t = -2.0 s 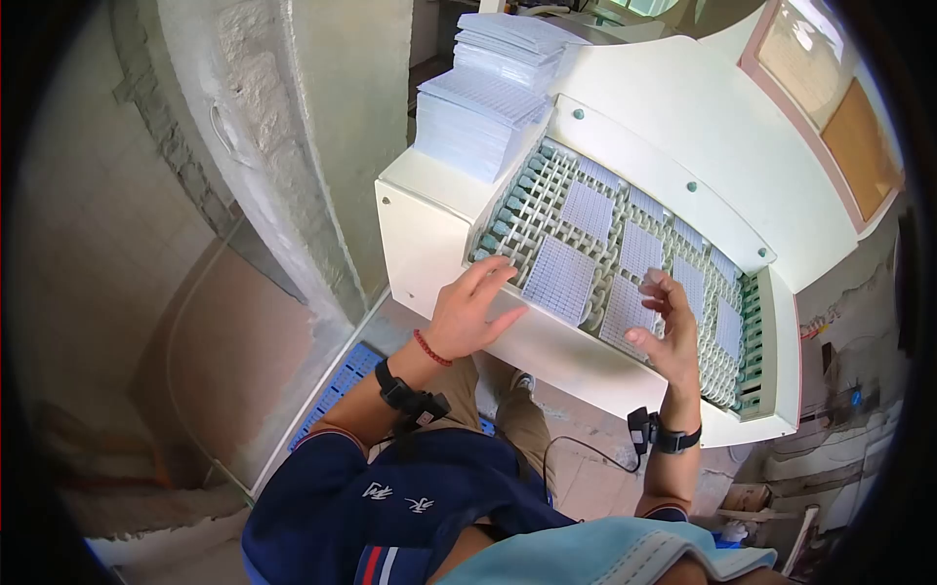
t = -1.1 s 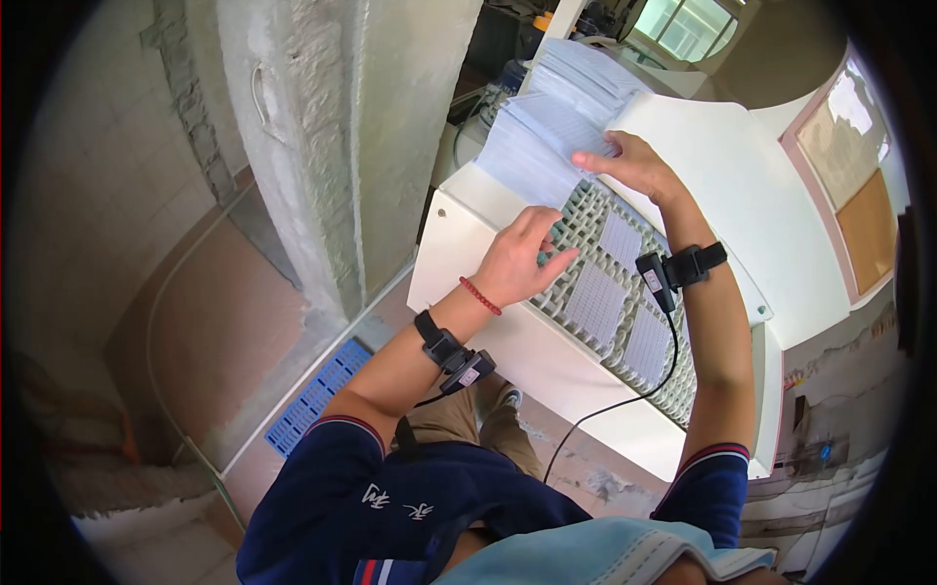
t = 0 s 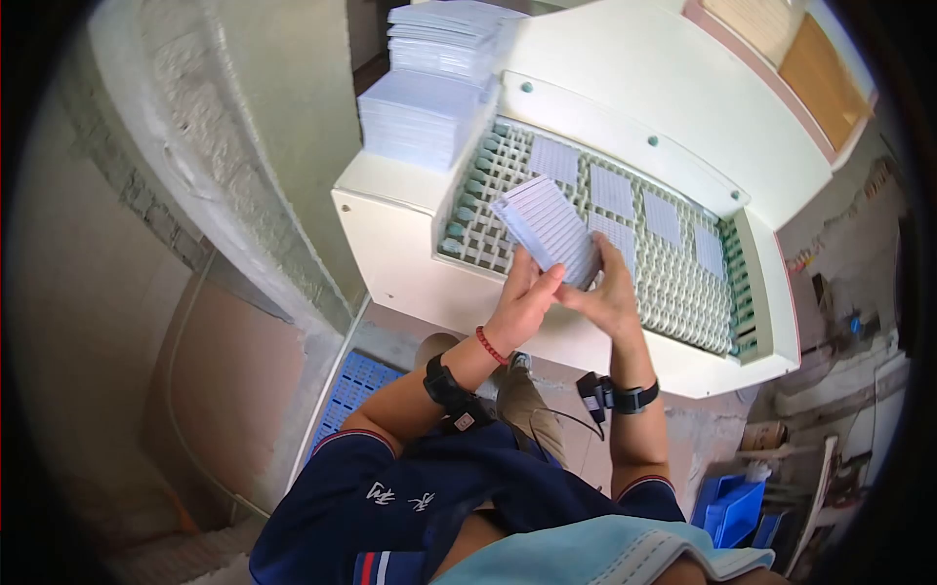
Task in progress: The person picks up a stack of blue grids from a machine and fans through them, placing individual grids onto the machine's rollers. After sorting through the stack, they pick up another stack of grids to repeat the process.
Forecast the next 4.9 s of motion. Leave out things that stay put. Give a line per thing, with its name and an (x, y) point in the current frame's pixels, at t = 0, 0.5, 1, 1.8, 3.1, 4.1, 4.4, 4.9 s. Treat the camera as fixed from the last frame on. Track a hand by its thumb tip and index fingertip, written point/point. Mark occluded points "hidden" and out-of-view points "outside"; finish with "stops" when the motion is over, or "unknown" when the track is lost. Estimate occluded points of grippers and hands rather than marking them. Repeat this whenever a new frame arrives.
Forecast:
stack of blue grids: (548, 230) (553, 300) (560, 311) (556, 312) (547, 314) (517, 322) (502, 338) (505, 342)
blue grid sheet: hidden hidden (676, 276) (679, 258) (679, 216) stops
blue grid sheet: hidden hidden hidden hidden hidden (572, 299) (602, 261) (591, 244)
left hand: (557, 270)/(549, 224) (545, 310)/(546, 284) (561, 319)/(561, 294) (543, 316)/(545, 291) (531, 320)/(538, 294) (510, 323)/(518, 302) (475, 336)/(493, 313) (470, 347)/(496, 320)
right hand: (557, 290)/(603, 237) (599, 321)/(593, 322) (660, 310)/(652, 315) (690, 284)/(698, 286) (651, 311)/(647, 315) (594, 328)/(586, 338) (628, 289)/(618, 298) (618, 264)/(610, 272)

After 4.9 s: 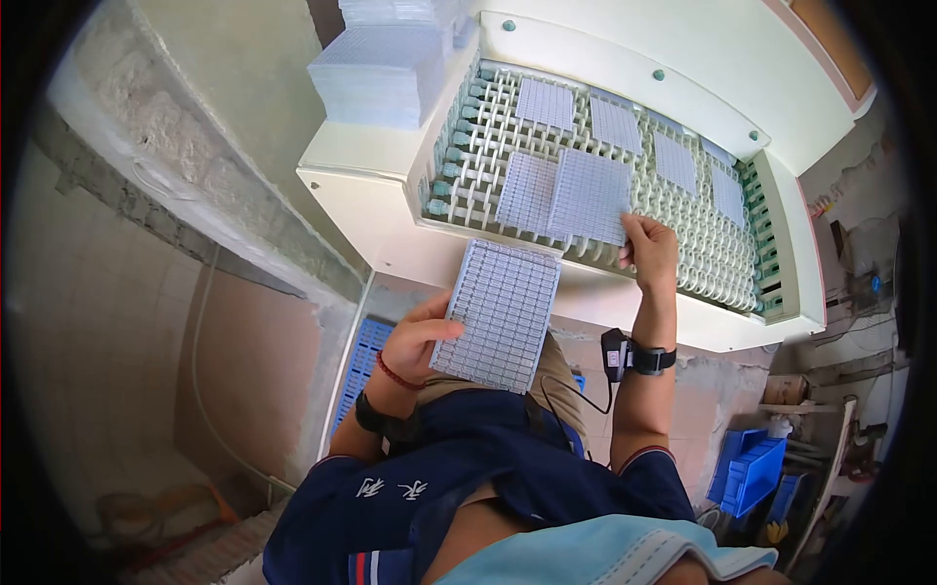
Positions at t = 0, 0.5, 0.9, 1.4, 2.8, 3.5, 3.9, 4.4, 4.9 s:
stack of blue grids: (498, 314) (520, 313) (552, 286) (530, 292) (530, 296) (509, 290) (499, 287) (509, 278) (495, 284)
blue grid sheet: (589, 197) (618, 120) stops
blue grid sheet: (591, 196) (687, 229) (675, 145) stops
blue grid sheet: hidden hidden hidden (743, 234) (731, 179) stops
blue grid sheet: hidden hidden hidden hidden hidden (640, 263) (560, 204) (566, 176) (566, 176)
blue grid sheet: hidden hidden hidden hidden hidden hidden hidden (538, 268) (653, 218)
left hand: (454, 327)/(485, 291) (476, 328)/(507, 290) (531, 305)/(539, 269) (501, 298)/(513, 268) unknown
right hand: (626, 216)/(618, 224) (714, 243)/(709, 251) (620, 303)/(614, 304) (761, 264)/(754, 267) (576, 318)/(570, 324) (642, 298)/(634, 301) (571, 231)/(566, 238) (563, 296)/(561, 301) (670, 238)/(665, 247)

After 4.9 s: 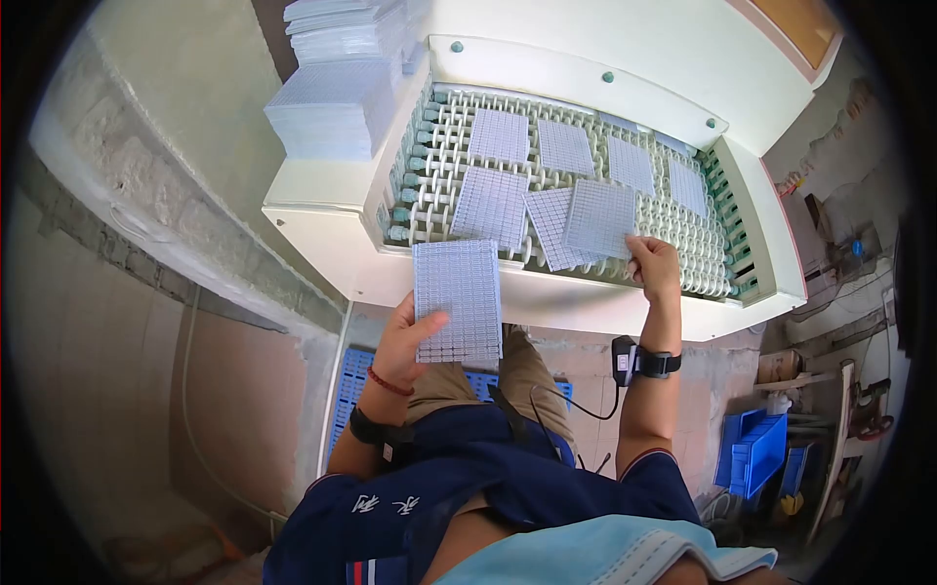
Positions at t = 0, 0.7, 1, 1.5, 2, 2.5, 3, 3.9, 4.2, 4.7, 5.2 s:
stack of blue grids: (457, 301) (474, 303) (485, 307) (479, 307) (482, 295) (485, 295) (483, 299) (599, 243) (646, 251) (705, 263) (701, 279)
blue grid sheet: (558, 228) (558, 228) (558, 228) (578, 196) (578, 170) stops
blue grid sheet: (600, 219) (640, 206) stops
blue grid sheet: hidden (707, 250) (697, 226) stops
blue grid sheet: hidden hidden hidden hidden hidden hidden hidden (485, 216) (485, 211) (486, 202) (489, 194)
blue grid sheet: hidden hidden hidden hidden hidden hidden hidden (557, 235) (557, 235) (580, 222) (633, 204)
blue grid sheet: hidden hidden hidden hidden hidden hidden hidden hidden (645, 250) (630, 189) (630, 189)
left hand: (443, 316)/(445, 288) (458, 315)/(461, 286) (458, 317)/(468, 289) (443, 325)/(461, 294) (460, 317)/(469, 286) (453, 310)/(466, 288) (454, 310)/(465, 289) (483, 239)/(460, 203) (487, 240)/(464, 206) (582, 286)/(586, 242) (520, 237)/(505, 193)
right hand: (629, 237)/(626, 246) (725, 269)/(731, 272) (625, 250)/(636, 233) (553, 227)/(577, 223) (535, 309)/(532, 312) (526, 317)/(524, 318) (524, 315)/(522, 323) (627, 259)/(624, 270) (670, 269)/(672, 277) (723, 279)/(725, 290) (716, 309)/(709, 314)

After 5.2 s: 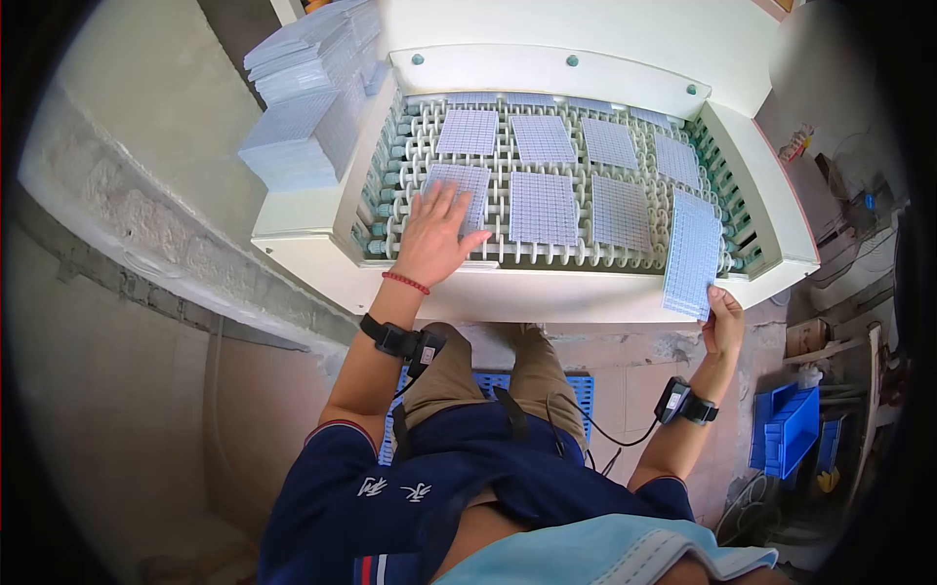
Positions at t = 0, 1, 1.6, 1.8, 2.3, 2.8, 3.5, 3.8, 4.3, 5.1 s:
stack of blue grids: (693, 256) (526, 267) (514, 278) (511, 276) hidden hidden hidden hidden hidden hidden
blue grid sheet: (454, 199) (441, 162) stops
blue grid sheet: (693, 224) (672, 187) stops
blue grid sheet: hidden hidden hidden (497, 263) (451, 245) (403, 224) stops
blue grid sheet: hidden hidden hidden (517, 285) (545, 249) (534, 166) stops
left hand: (485, 237)/(467, 195) (488, 307)/(509, 308) (468, 291)/(496, 300) (461, 288)/(488, 296) (410, 278)/(439, 282) (373, 277)/(407, 284) (285, 204)/(296, 202) (283, 205)/(292, 204) (286, 206)/(290, 205) (294, 207)/(290, 208)
right hand: (713, 286)/(706, 292) (555, 297)/(552, 303) (546, 306)/(542, 313) (551, 314)/(546, 322) (580, 277)/(575, 289) (630, 278)/(619, 288) (355, 160)/(382, 95) (328, 183)/(361, 111) (317, 148)/(359, 82) (295, 155)/(304, 87)

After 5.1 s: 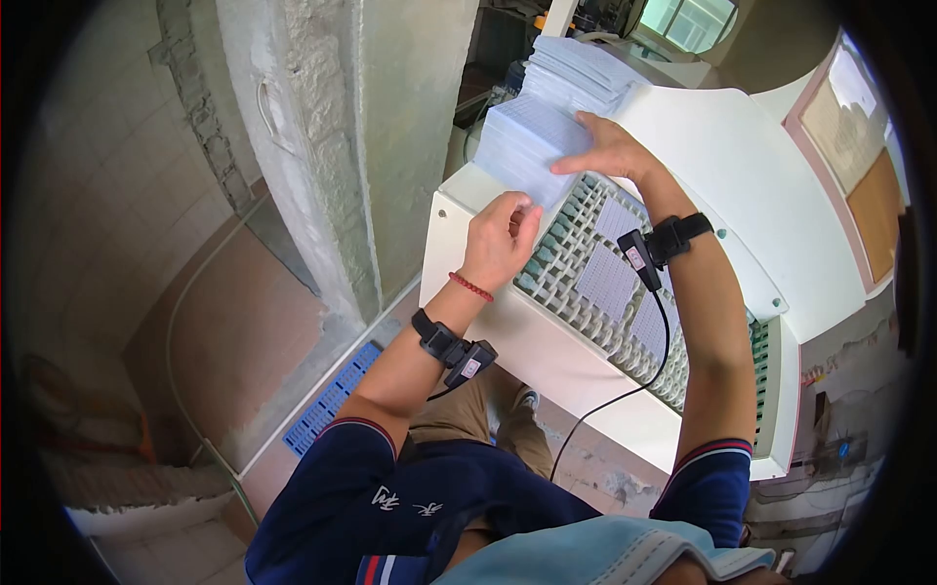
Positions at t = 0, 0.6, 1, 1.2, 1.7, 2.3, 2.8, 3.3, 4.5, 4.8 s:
stack of blue grids: (545, 127) (620, 203) (622, 341) (625, 356) (627, 367) (615, 363) (612, 373) (594, 377) (572, 386) (576, 391)
blue grid sheet: hidden hidden hidden hidden (703, 340) (715, 285) stops
blue grid sheet: hidden hidden hidden hidden hidden hidden hidden hidden (667, 314) (705, 342)
left hand: (537, 213)/(528, 208) (603, 231)/(594, 214) (615, 344)/(620, 326) (616, 362)/(618, 346) (619, 370)/(625, 353) (612, 363)/(615, 347) (604, 374)/(608, 356) (590, 376)/(595, 363) (566, 367)/(575, 368) (568, 373)/(578, 373)
right hand: (561, 171)/(583, 116) (627, 255)/(661, 209) (650, 361)/(655, 353) (656, 380)/(653, 385) (714, 368)/(715, 372) (750, 372)/(744, 379) (694, 379)/(688, 385) (621, 402)/(613, 411) (679, 329)/(670, 338) (717, 360)/(710, 367)

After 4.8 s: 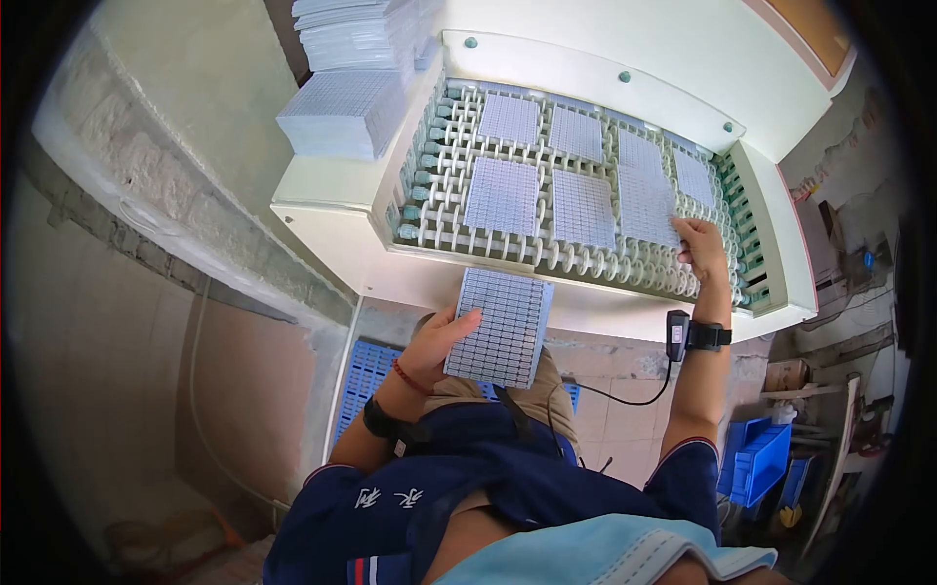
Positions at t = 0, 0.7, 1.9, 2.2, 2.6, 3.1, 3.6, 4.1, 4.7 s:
stack of blue grids: (499, 328) (539, 296) (515, 306) (515, 294) (514, 298) (475, 303) (466, 315) (487, 311) (516, 311)
blue grid sheet: (583, 209) (583, 209) (588, 176) (588, 156) stops
blue grid sheet: (647, 205) (667, 199) stops
blue grid sheet: hidden (626, 264) (719, 213) stops
blue grid sheet: hidden hidden hidden hidden hidden hidden (541, 215) (591, 218) (606, 210)
blue grid sheet: hidden hidden hidden hidden hidden (585, 248) (547, 213) (670, 238) (675, 233)
left hand: (474, 314)/(493, 307) (529, 303)/(534, 279) (484, 317)/(498, 288) (492, 304)/(497, 280) (494, 305)/(500, 280) (438, 309)/(460, 278) (430, 321)/(453, 289) (460, 315)/(476, 289) (487, 310)/(499, 289)
right hand: (675, 218)/(671, 230) (631, 286)/(624, 289) (593, 224)/(604, 197) (565, 303)/(565, 304) (553, 320)/(554, 330) (615, 276)/(609, 287) (583, 227)/(577, 239) (698, 248)/(697, 256) (590, 256)/(604, 237)

